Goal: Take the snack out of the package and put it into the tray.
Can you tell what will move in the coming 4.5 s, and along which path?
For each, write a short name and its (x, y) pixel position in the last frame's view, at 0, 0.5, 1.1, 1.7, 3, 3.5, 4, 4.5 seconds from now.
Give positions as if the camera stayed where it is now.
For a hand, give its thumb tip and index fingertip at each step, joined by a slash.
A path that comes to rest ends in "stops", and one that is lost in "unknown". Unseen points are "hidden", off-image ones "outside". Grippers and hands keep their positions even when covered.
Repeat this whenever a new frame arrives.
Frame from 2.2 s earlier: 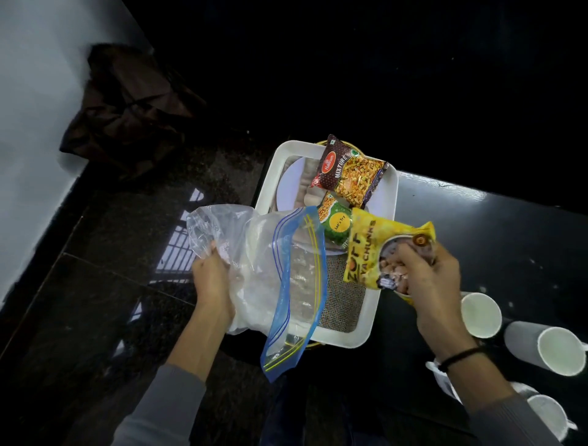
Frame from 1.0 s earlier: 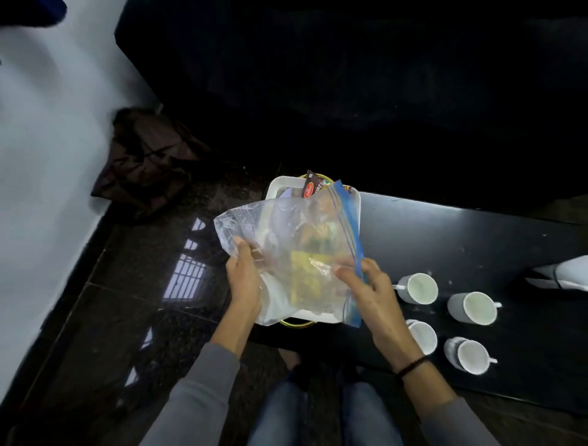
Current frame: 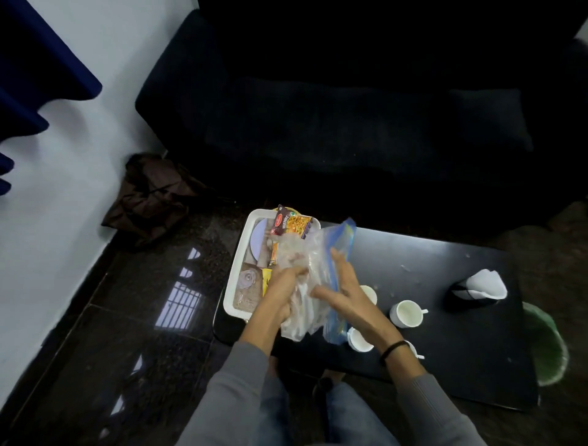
clear zip bag with blue seal: (312, 279) (328, 281) (323, 254) (402, 247) (547, 349) (534, 342) (522, 341) (522, 341)
left hand: (306, 269)/(307, 265) (336, 240)/(321, 245) (303, 231)/(304, 228) (386, 227)/(395, 243) (576, 322)/(566, 334) (549, 336)/(550, 340) (552, 334)/(558, 340) (517, 318)/(520, 322)
right hand: (309, 291)/(326, 245) (340, 279)/(324, 261) (309, 294)/(330, 240) (402, 244)/(442, 218) (575, 336)/(563, 325) (560, 338)/(582, 345) (557, 341)/(560, 337) (519, 322)/(521, 323)

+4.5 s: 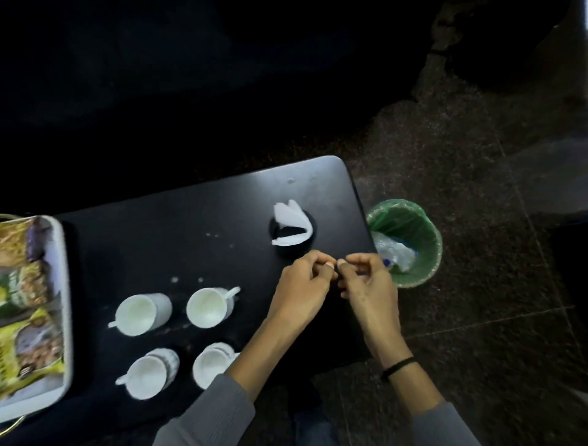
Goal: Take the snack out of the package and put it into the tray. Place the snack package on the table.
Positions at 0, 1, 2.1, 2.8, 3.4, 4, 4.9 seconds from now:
yellow Zoff soya chunks packet: outside outside outside outside outside (41, 280) (89, 240)
left hand: (331, 262)/(338, 264) outside outside outside outside (44, 292)/(46, 279) (101, 266)/(94, 239)
right hand: (341, 261)/(346, 260) outside/(5, 311) outside (8, 277)/(29, 291) outside (62, 258)/(72, 262) (107, 258)/(93, 238)

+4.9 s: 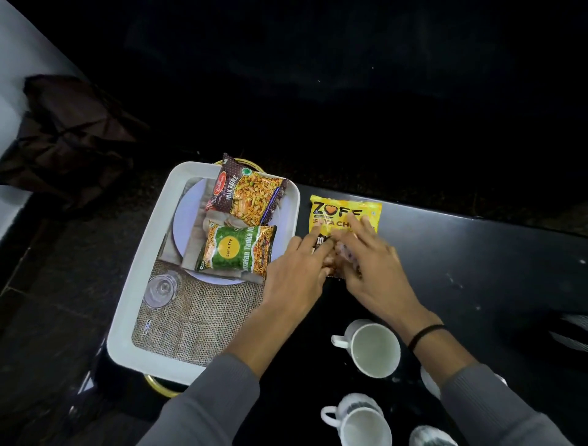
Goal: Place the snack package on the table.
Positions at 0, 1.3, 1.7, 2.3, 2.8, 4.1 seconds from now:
brown Mixture snack packet: (246, 193) (240, 195) (266, 197) (374, 254) (406, 258) (414, 261)
left hand: (329, 263)/(333, 229) (222, 188)/(218, 187) (245, 175)/(243, 164) (367, 273)/(352, 242) (397, 236)/(385, 235) (373, 267)/(372, 227)
right hand: (341, 259)/(333, 228) (241, 213)/(244, 189) (248, 217)/(269, 188) (380, 227)/(363, 254) (417, 238)/(404, 247) (390, 272)/(386, 242)

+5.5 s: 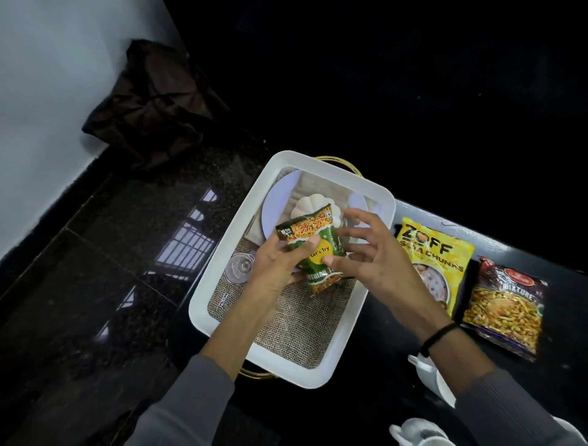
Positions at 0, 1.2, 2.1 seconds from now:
green snack packet: (314, 249) outside (587, 334)
left hand: (319, 240)/(306, 227) (572, 320)/(564, 320) (503, 311)/(481, 264)
right hand: (323, 261)/(342, 213) outside (562, 339)/(582, 310)

